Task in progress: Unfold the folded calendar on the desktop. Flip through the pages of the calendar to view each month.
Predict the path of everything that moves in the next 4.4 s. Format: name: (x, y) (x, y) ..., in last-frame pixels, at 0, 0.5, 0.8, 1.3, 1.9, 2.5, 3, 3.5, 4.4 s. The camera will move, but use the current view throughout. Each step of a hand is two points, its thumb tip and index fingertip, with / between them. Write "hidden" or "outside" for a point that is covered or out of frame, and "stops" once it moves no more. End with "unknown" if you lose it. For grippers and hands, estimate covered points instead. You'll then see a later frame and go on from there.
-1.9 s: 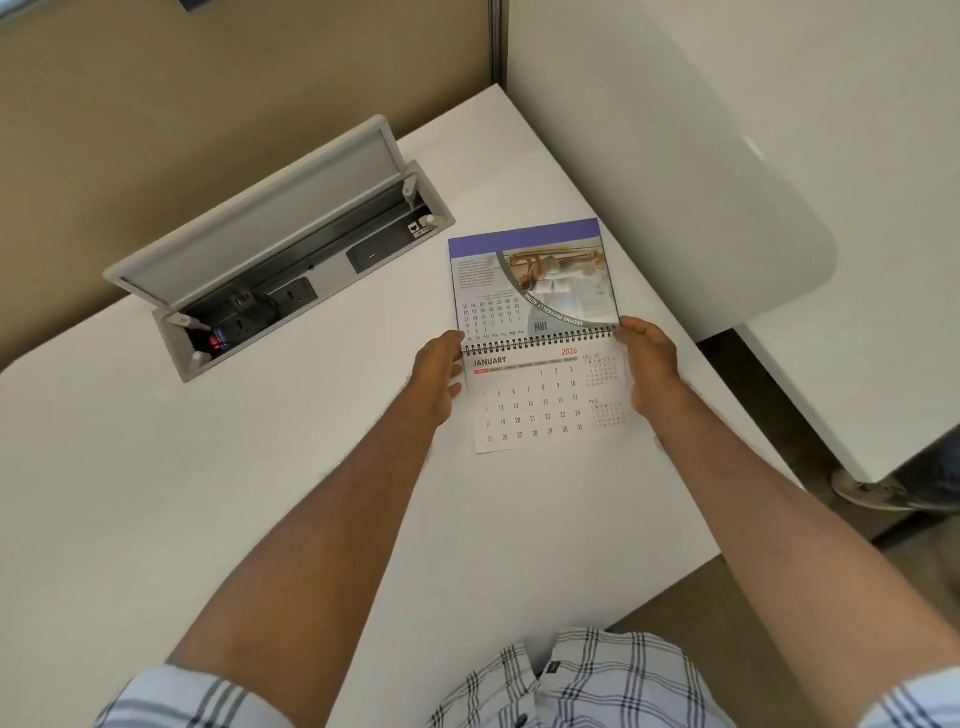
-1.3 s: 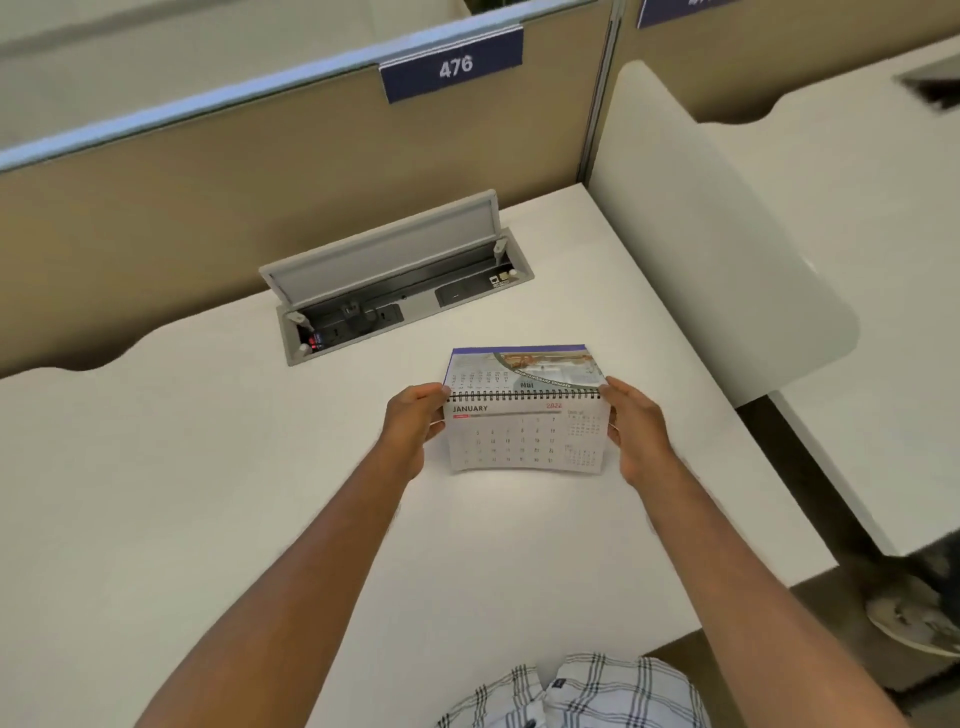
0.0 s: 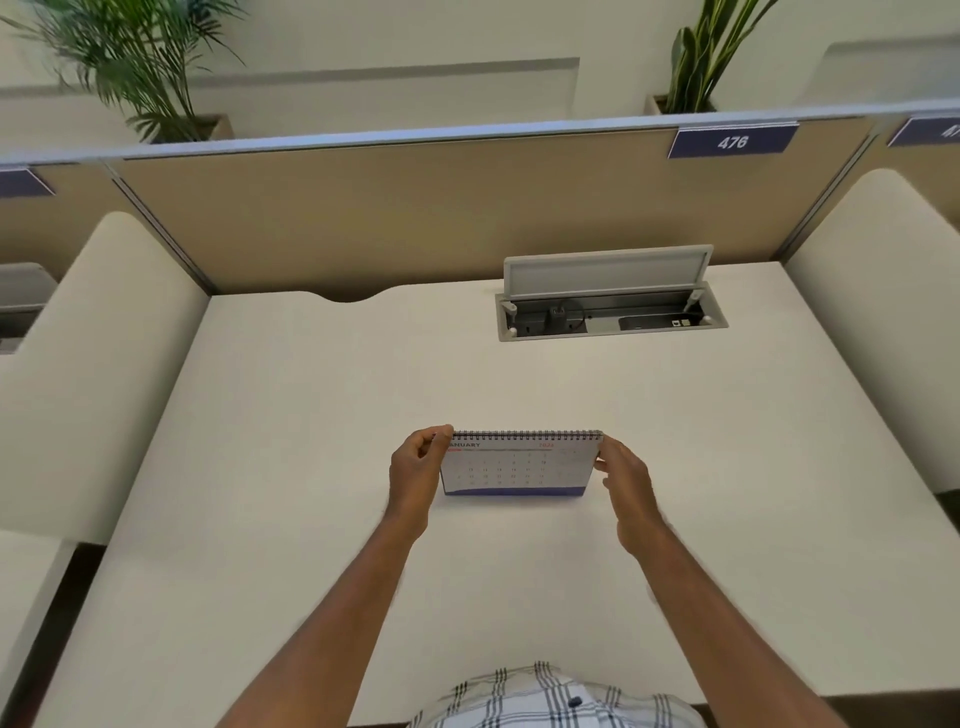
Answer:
right hand: (601, 442)/(579, 445) (603, 437)/(584, 458) (584, 423)/(584, 452) (582, 422)/(583, 416) (579, 418)/(589, 426) (591, 446)/(585, 432) (607, 480)/(579, 465) (610, 432)/(601, 437) (573, 433)/(588, 448)

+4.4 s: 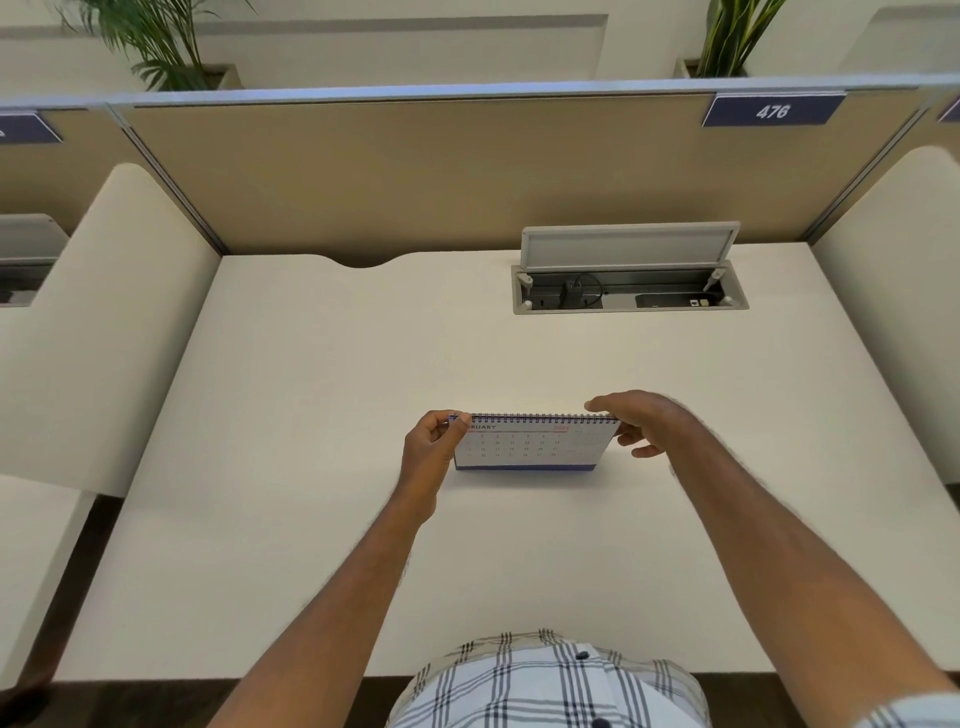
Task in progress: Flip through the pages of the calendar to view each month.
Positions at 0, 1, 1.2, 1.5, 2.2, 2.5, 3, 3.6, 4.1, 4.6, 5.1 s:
spiral-bound desk calendar: (531, 441) (532, 442) (532, 441) (532, 436) (532, 427) (535, 438) (536, 463) (534, 446) (533, 444) (533, 440) (533, 431)
right hand: (588, 409)/(601, 425) (591, 413)/(603, 427) (588, 410)/(597, 415) (585, 394)/(593, 386) (617, 357)/(615, 364) (616, 447)/(606, 425) (623, 473)/(598, 455) (593, 391)/(594, 428) (584, 403)/(594, 422) (584, 410)/(591, 406) (592, 381)/(601, 393)

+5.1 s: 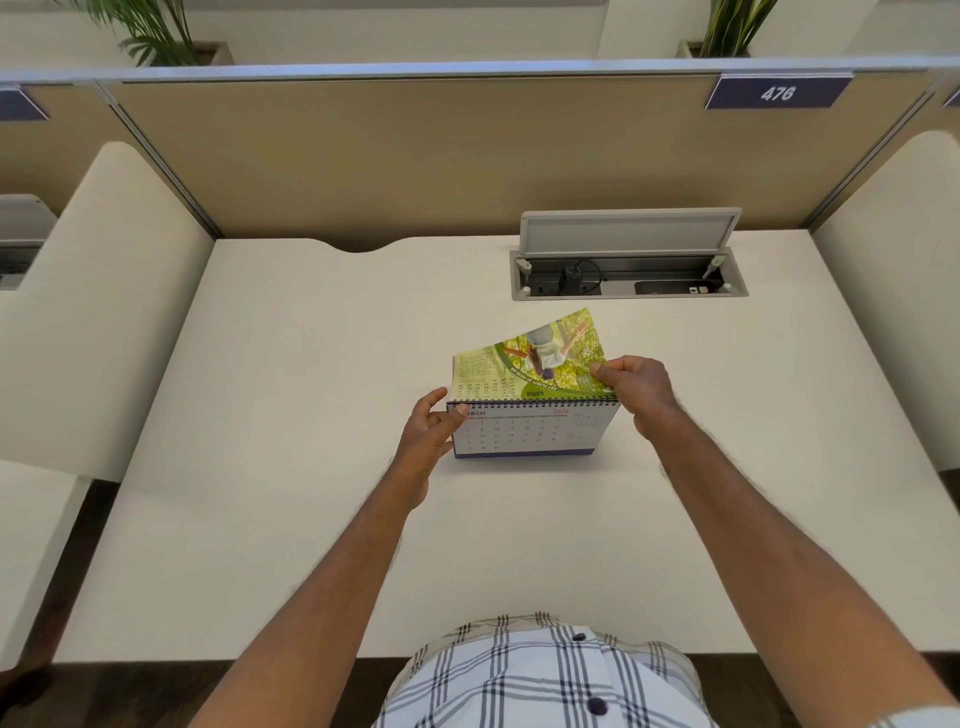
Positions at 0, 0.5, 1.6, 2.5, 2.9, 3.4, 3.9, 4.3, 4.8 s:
spiral-bound desk calendar: (531, 417) (531, 413) (533, 426) (532, 442) (535, 430) (538, 432) (538, 436) (540, 442) (537, 449)
left hand: (465, 408)/(451, 393) (462, 408)/(462, 395) (465, 388)/(467, 390) (460, 416)/(464, 417) (463, 408)/(468, 411) (465, 396)/(470, 396) (467, 402)/(471, 400) (466, 406)/(474, 401) (454, 407)/(471, 413)
right hand: (591, 367)/(600, 380) (612, 361)/(610, 347) (626, 452)/(595, 436) (599, 398)/(601, 425) (597, 380)/(597, 380) (610, 375)/(617, 376) (612, 378)/(611, 374) (615, 431)/(610, 411) (624, 449)/(603, 434)

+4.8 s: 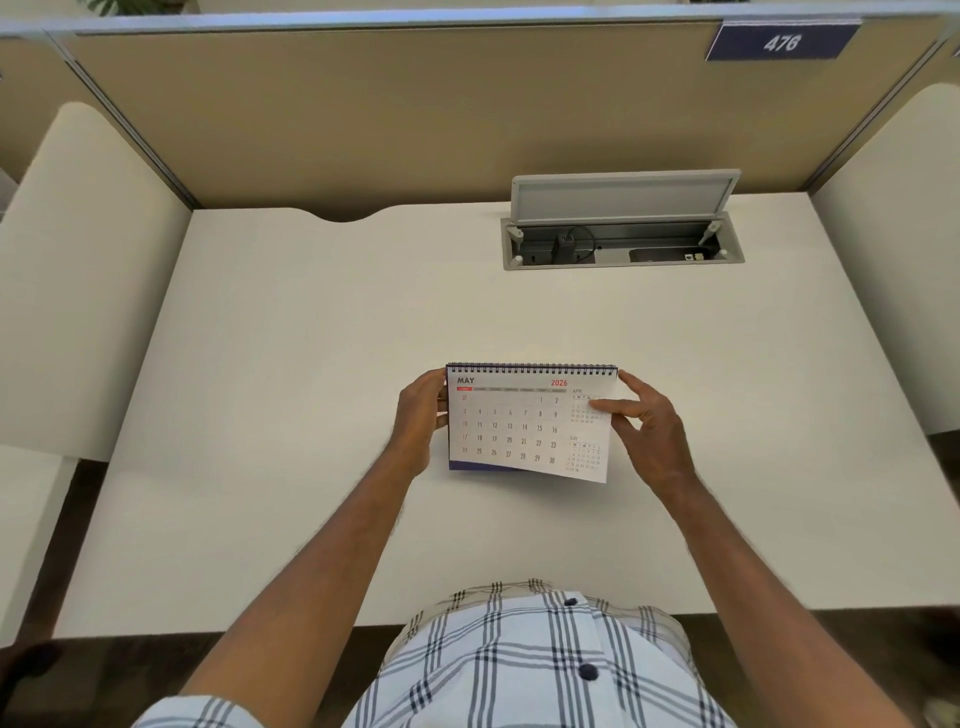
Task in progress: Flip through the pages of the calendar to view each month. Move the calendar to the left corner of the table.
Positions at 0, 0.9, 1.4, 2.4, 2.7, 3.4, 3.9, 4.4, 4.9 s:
spiral-bound desk calendar: (530, 420) (531, 426) (533, 423) (531, 436) (531, 437) (536, 444) (530, 443) (456, 394) (297, 263)
left hand: (445, 380)/(462, 385) (460, 383)/(467, 388) (455, 381)/(466, 392) (464, 385)/(466, 387) (459, 393)/(465, 386) (456, 404)/(449, 394) (461, 415)/(460, 419) (381, 383)/(380, 388) (205, 261)/(207, 256)
right hand: (617, 418)/(596, 404) (620, 375)/(605, 396) (610, 376)/(605, 379) (622, 426)/(614, 416) (603, 448)/(605, 432) (607, 477)/(597, 474) (601, 475)/(593, 470) (530, 411)/(523, 403) (362, 268)/(364, 269)

